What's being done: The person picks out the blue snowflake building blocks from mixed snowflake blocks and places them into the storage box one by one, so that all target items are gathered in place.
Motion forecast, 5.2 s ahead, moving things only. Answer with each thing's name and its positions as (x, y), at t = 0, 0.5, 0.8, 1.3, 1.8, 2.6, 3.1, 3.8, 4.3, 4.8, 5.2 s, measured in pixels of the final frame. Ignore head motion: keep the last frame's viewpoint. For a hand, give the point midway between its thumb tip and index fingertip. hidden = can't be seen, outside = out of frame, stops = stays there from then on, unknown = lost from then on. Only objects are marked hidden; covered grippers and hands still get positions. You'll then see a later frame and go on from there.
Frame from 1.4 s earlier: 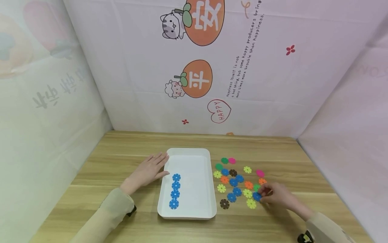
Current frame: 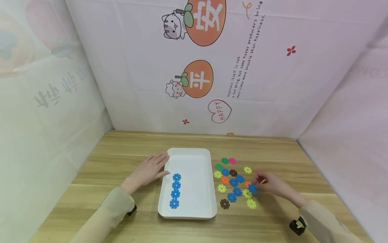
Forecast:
blue snowflake block: (253, 188) (225, 169) (209, 165) (189, 166) (180, 168) (178, 169) stops
right hand: (258, 185) (231, 166) (215, 164) (195, 164) (185, 165) (183, 166) (184, 164) (208, 165) (231, 175) (244, 177) (244, 180)

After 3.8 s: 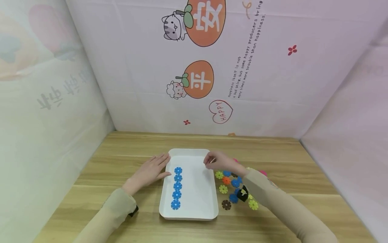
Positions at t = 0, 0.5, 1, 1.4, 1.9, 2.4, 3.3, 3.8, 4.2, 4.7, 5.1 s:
blue snowflake block: (242, 180) (242, 180) (241, 180) (241, 179) (241, 179) (242, 180) (219, 181) (201, 192) (195, 200) (194, 203) (194, 204)
right hand: (209, 166) (232, 175) (245, 177) (245, 181) (246, 181) (248, 179) (225, 178) (207, 189) (200, 196) stops

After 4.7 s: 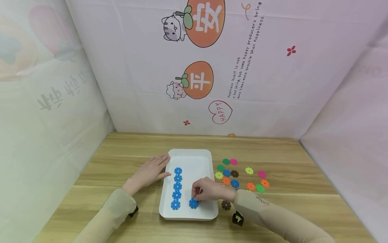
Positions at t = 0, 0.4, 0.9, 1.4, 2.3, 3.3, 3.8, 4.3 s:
blue snowflake block: (235, 184) (235, 184) (235, 184) (235, 184) (234, 183) (235, 183) (223, 180) (204, 183)
right hand: (198, 199) (199, 199) (214, 184) (234, 179) (239, 185) (241, 183) (230, 178) (211, 180)

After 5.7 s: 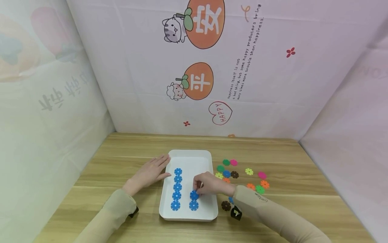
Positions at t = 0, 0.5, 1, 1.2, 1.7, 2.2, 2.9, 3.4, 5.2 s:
blue snowflake block: (239, 194) (239, 194) (239, 194) (239, 194) (239, 194) (238, 193) (239, 193) (232, 184) (194, 187)
right hand: (200, 192) (199, 193) (205, 187) (213, 183) (237, 186) (243, 195) (243, 195) (236, 181) (199, 184)

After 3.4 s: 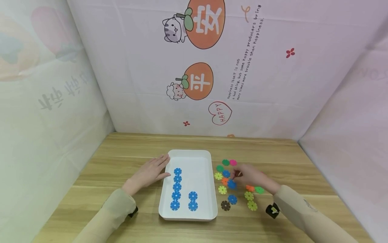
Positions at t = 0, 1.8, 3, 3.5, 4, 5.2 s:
blue snowflake block: (232, 184) (193, 187) stops
blue snowflake block: (233, 200) (233, 200) (233, 200) (233, 199) (232, 199) (216, 178)
right hand: (236, 180) (199, 184) (228, 187) (237, 196) (236, 200) (223, 175)

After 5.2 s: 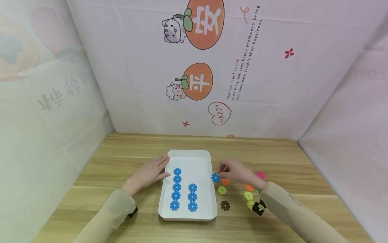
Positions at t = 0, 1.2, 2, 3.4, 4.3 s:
blue snowflake block: (216, 178) (194, 179) stops
right hand: (222, 175) (199, 176) (199, 174) (230, 174) (230, 174)

